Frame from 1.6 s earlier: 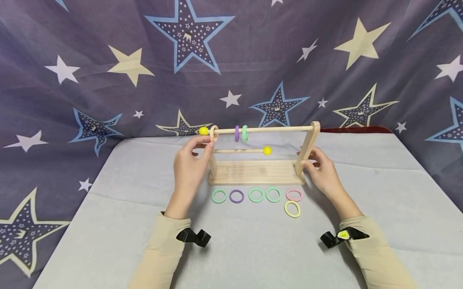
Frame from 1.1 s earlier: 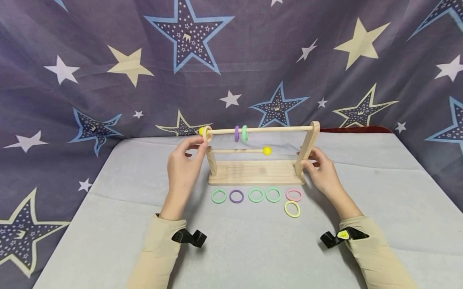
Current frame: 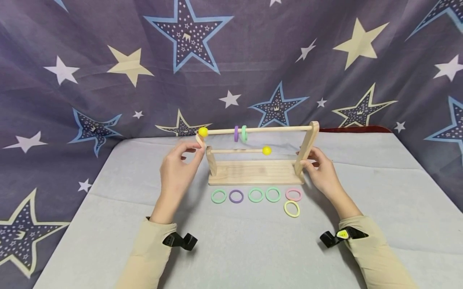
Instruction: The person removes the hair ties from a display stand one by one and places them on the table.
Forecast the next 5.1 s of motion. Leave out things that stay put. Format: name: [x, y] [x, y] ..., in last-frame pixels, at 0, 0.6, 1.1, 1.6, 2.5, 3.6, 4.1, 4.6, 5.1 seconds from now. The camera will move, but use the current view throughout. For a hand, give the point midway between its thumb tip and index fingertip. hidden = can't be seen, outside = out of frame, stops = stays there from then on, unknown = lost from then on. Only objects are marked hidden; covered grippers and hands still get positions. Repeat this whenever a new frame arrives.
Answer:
peach hair tie: [200, 140] [221, 160] [233, 167] [245, 174] [272, 194] [274, 208] stops
left hand: [198, 147] [217, 166] [227, 174] [238, 180] [262, 198] [264, 212] [265, 209] [264, 197] [251, 174]

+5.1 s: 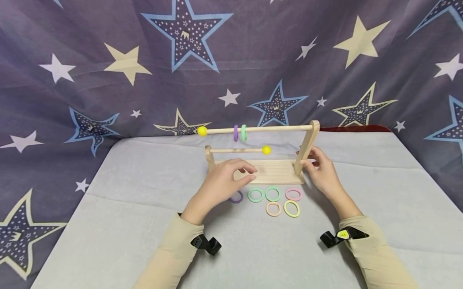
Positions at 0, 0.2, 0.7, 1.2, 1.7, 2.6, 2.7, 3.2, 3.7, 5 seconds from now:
purple hair tie: [235, 133] [235, 133] [235, 133] [235, 133] [236, 133] [227, 132] [224, 133] [213, 132] [204, 133] [213, 152]
left hand: [251, 174] [245, 166] [234, 151] [226, 141] [231, 139] [222, 139] [220, 139] [208, 139] [200, 140] [211, 159]

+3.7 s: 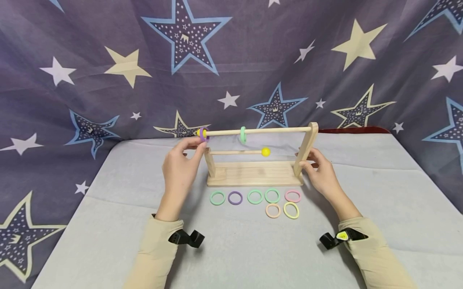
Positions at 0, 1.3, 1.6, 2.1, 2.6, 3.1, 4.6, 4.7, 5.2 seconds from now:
purple hair tie: [203, 135] [213, 153] [224, 162] [238, 175] [245, 189] [251, 199] [256, 209] stops
left hand: [200, 142] [210, 160] [219, 169] [231, 182] [237, 195] [242, 203] [248, 213] [248, 213] [251, 211]

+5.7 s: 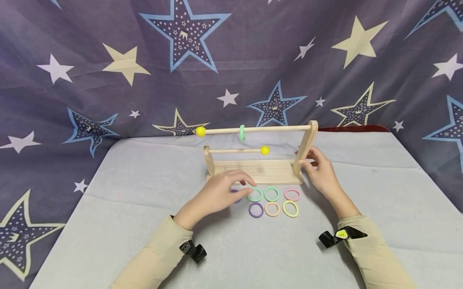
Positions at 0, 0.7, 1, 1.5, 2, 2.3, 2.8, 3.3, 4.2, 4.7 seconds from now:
mint green hair tie: [242, 132] [242, 132] [242, 132] [242, 132] [242, 132] [239, 132] [235, 133] [226, 132] [209, 132] [203, 132]
left hand: [249, 188] [241, 155] [238, 148] [236, 142] [238, 140] [234, 139] [226, 138] [218, 138] [202, 138] [195, 139]

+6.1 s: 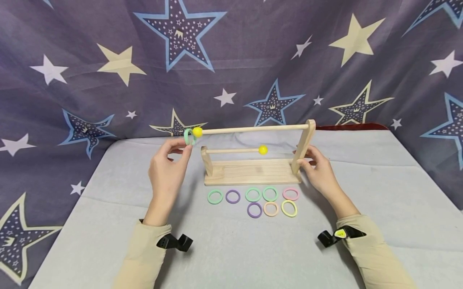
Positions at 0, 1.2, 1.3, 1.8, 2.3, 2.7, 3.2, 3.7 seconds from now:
mint green hair tie: [190, 136] [212, 160] [214, 163] [223, 178] [230, 197] [235, 211] stops
left hand: [184, 143] [205, 166] [207, 168] [216, 184] [222, 203] [228, 213] [232, 211] [232, 210]

